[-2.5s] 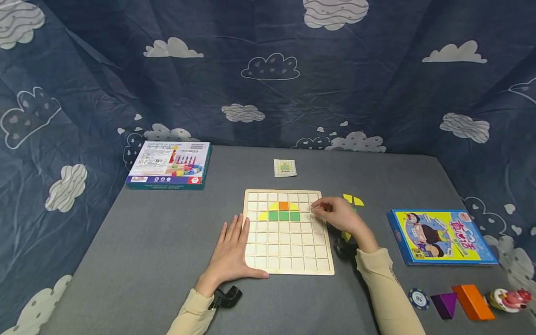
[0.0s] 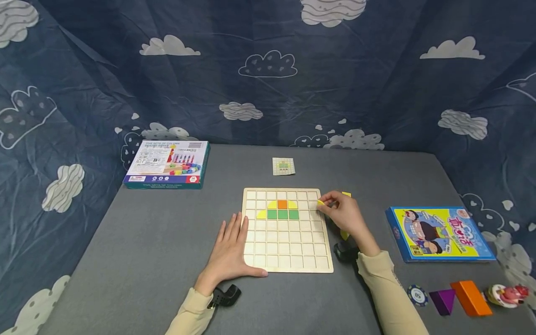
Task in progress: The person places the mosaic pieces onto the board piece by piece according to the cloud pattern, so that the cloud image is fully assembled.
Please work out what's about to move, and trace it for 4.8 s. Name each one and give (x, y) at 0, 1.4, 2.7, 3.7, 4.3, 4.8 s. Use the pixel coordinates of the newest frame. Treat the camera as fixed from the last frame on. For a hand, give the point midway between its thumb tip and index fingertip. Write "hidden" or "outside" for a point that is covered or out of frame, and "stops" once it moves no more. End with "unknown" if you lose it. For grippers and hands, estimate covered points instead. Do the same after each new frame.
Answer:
yellow quarter-circle piece: (321, 203) (303, 215) stops
yellow quarter-circle piece: (347, 195) (347, 195) (346, 194) (348, 197) (314, 203) (278, 217)
right hand: (326, 204) (313, 214) (353, 193) (353, 198) (321, 204) (288, 218)

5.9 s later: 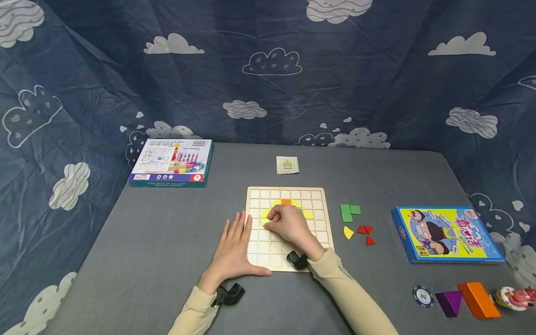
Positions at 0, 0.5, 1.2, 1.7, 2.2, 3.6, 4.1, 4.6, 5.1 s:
green square piece: (347, 218) (347, 218) hidden hidden (346, 219) (304, 220) (277, 223) stops
right hand: (275, 222) (277, 223) (322, 206) (346, 210) (354, 215) (314, 221) (288, 221) stops

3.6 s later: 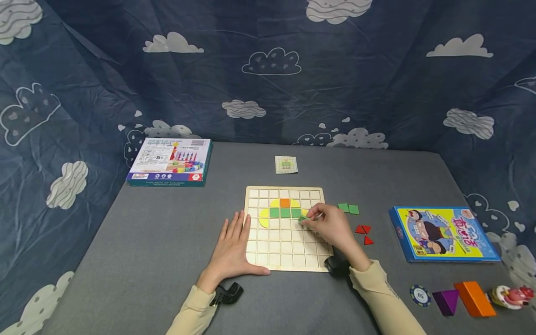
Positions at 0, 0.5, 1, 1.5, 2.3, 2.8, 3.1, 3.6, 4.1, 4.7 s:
green square piece: (302, 220) (276, 223) stops
green square piece: (343, 207) (343, 207) (343, 207) (343, 207) (343, 207) (343, 207) (343, 207) (342, 209) (340, 211) (314, 216)
right hand: (313, 220) (286, 220) (284, 221) (285, 220) (307, 213) (346, 199) (353, 200) (351, 208) (348, 211) (324, 215)

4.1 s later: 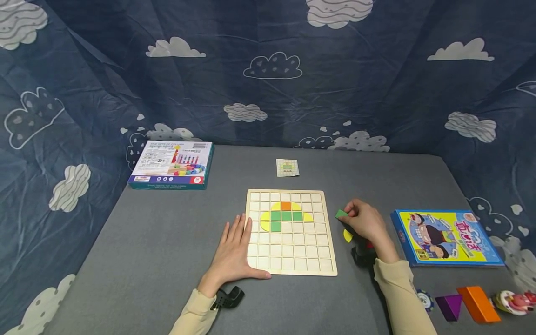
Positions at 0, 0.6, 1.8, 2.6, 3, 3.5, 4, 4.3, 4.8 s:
green square piece: (342, 214) (316, 219) (287, 227) stops
right hand: (349, 214) (325, 218) (297, 224) (298, 225) (304, 225) (344, 207) (361, 209) (361, 212) (357, 213)

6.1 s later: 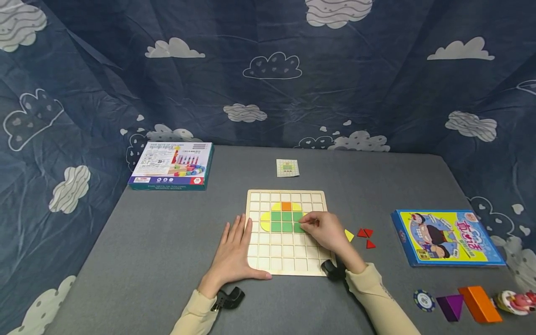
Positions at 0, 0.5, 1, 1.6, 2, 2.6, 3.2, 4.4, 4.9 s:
yellow quarter-circle piece: (349, 235) (349, 235) (349, 235) (349, 235) (349, 235) (348, 233) (342, 236) (314, 226) (308, 228)
right hand: (308, 224) (308, 223) (308, 225) (324, 225) (352, 227) (354, 235) (348, 237) (318, 225) (316, 224)

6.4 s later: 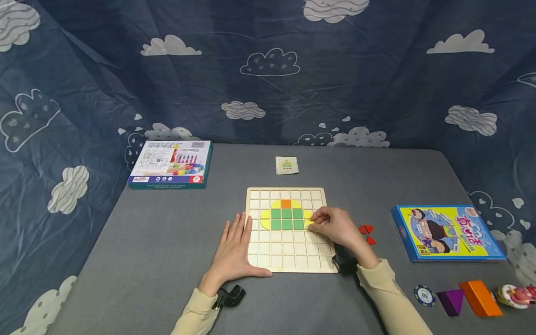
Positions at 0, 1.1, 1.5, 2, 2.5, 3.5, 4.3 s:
red triangle piece: (363, 230) (361, 229) (356, 226) (350, 223) (322, 224) (276, 237) (275, 238)
right hand: (320, 222) (367, 229) (363, 228) (355, 225) (331, 225) (285, 234) (283, 234)

